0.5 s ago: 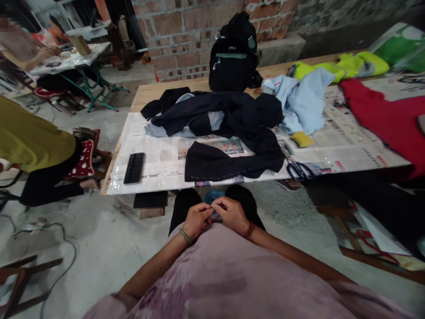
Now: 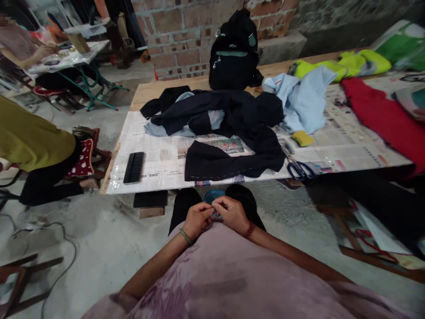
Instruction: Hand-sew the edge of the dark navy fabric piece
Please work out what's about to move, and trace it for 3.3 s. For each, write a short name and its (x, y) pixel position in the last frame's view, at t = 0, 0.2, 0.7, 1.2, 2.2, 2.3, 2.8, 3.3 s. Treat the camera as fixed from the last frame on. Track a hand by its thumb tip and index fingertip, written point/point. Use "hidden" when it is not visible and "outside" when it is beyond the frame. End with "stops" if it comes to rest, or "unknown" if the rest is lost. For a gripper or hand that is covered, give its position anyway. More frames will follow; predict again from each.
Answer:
sewing needle with thread: (212, 206) (212, 206) (211, 206) (213, 202) (219, 207) (221, 213) (218, 204) (219, 203)
left hand: (216, 208)/(213, 211) (216, 208)/(214, 211) (215, 210)/(214, 213) (207, 205)/(213, 199) (216, 203)/(215, 205) (218, 206)/(217, 206) (215, 202)/(216, 202) (211, 199)/(211, 199)
right hand: (215, 203)/(213, 207) (215, 203)/(213, 207) (212, 204)/(212, 206) (214, 206)/(214, 209) (221, 211)/(220, 210) (222, 209)/(221, 210) (224, 208)/(224, 209) (232, 210)/(226, 202)

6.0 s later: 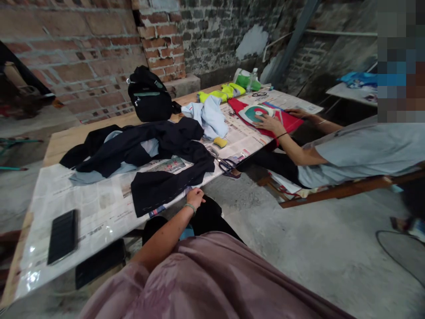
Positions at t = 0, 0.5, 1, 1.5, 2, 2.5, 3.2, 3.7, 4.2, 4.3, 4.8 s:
sewing needle with thread: hidden hidden hidden (160, 205) (167, 199) (174, 190) (161, 184) (177, 160) hidden hidden hidden
left hand: (204, 193)/(204, 194) (205, 199)/(206, 197) (172, 195)/(174, 193) (161, 210)/(162, 203) (170, 209)/(172, 210) (159, 206)/(161, 202) (154, 189)/(153, 186) (152, 188)/(155, 186) stops

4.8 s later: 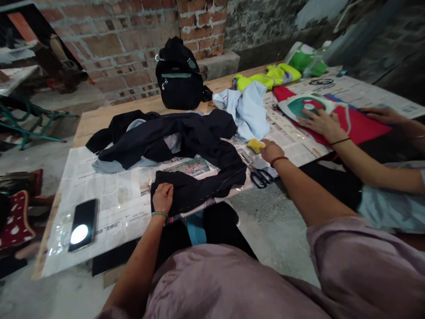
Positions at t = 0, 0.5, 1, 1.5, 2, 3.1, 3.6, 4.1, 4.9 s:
dark blue-handled scissors: (257, 174) (257, 174) (257, 174) (257, 174) (257, 174) (256, 175) (290, 231) (241, 262) (231, 263)
small white thread spool: (246, 157) (246, 157) (234, 177) (217, 209) (204, 249) (184, 241) (182, 249) (186, 247) (188, 246)
left hand: (171, 187)/(173, 186) (171, 187)/(172, 183) (171, 187)/(173, 183) (204, 206)/(209, 209) (210, 252)/(214, 242) (188, 246)/(185, 236) (181, 253)/(180, 243) (182, 253)/(181, 250) (184, 253)/(183, 252)
right hand: (261, 148)/(261, 141) (267, 157)/(266, 155) (242, 156)/(242, 152) (224, 223)/(219, 222) (270, 193)/(276, 184) (265, 183)/(262, 172) (284, 234)/(280, 227) (246, 279)/(239, 270) (232, 276)/(230, 269)

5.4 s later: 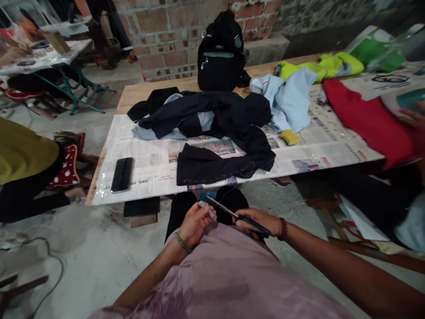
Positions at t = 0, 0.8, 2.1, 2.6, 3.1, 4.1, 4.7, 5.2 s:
dark blue-handled scissors: (239, 217) (295, 214) (299, 156) stops
small white thread spool: (207, 210) (236, 194) (297, 171) (304, 159) (304, 142) stops
left hand: (208, 206)/(207, 208) (207, 201)/(206, 199) (261, 188)/(258, 185) (265, 194)/(262, 189) (238, 193)/(237, 193) unknown
right hand: (235, 223)/(235, 225) (316, 223)/(275, 216) (258, 192)/(253, 182) (296, 165)/(291, 165) (302, 145)/(301, 141) (233, 197)/(228, 200) (235, 202)/(229, 208) (246, 189)/(231, 196)

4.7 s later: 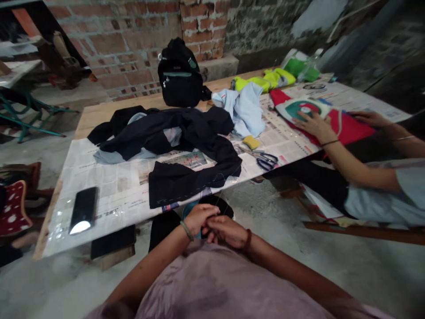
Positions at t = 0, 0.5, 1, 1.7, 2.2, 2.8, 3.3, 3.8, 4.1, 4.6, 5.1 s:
left hand: (219, 209)/(219, 212) (207, 200)/(213, 207) (188, 209)/(190, 208) (207, 215)/(210, 216) (204, 223)/(205, 224) (187, 228)/(188, 228) (188, 227)/(191, 228) (183, 232)/(185, 233) (183, 233)/(185, 235) (186, 232)/(189, 231) (187, 231)/(190, 232)
right hand: (208, 221)/(204, 227) (217, 203)/(204, 214) (209, 206)/(209, 212) (208, 200)/(203, 205) (208, 192)/(203, 198) (216, 190)/(211, 201) (189, 220)/(184, 215) (190, 224)/(192, 227) (194, 224)/(194, 222) (185, 235)/(179, 230) (193, 227)/(194, 230)

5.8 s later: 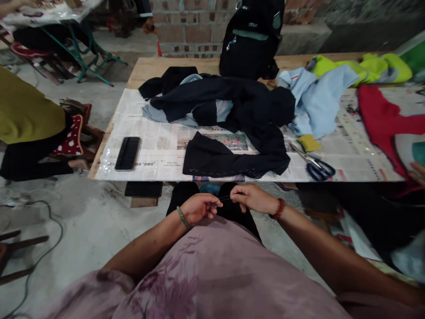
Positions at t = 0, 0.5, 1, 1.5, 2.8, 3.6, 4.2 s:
sewing needle with thread: (226, 198) (228, 206) (223, 203) (224, 204) (230, 206) (229, 203) (227, 202)
left hand: (217, 200)/(220, 202) (220, 200)/(221, 203) (220, 202)/(222, 204) (218, 202)/(219, 205) (228, 204)/(227, 206) (225, 204)/(224, 205) (225, 206)/(221, 204)
right hand: (232, 197)/(233, 201) (234, 203)/(224, 184) (224, 203)/(219, 200) (227, 200)/(226, 203) (231, 203)/(234, 208) (232, 197)/(234, 201) (232, 197)/(233, 201)

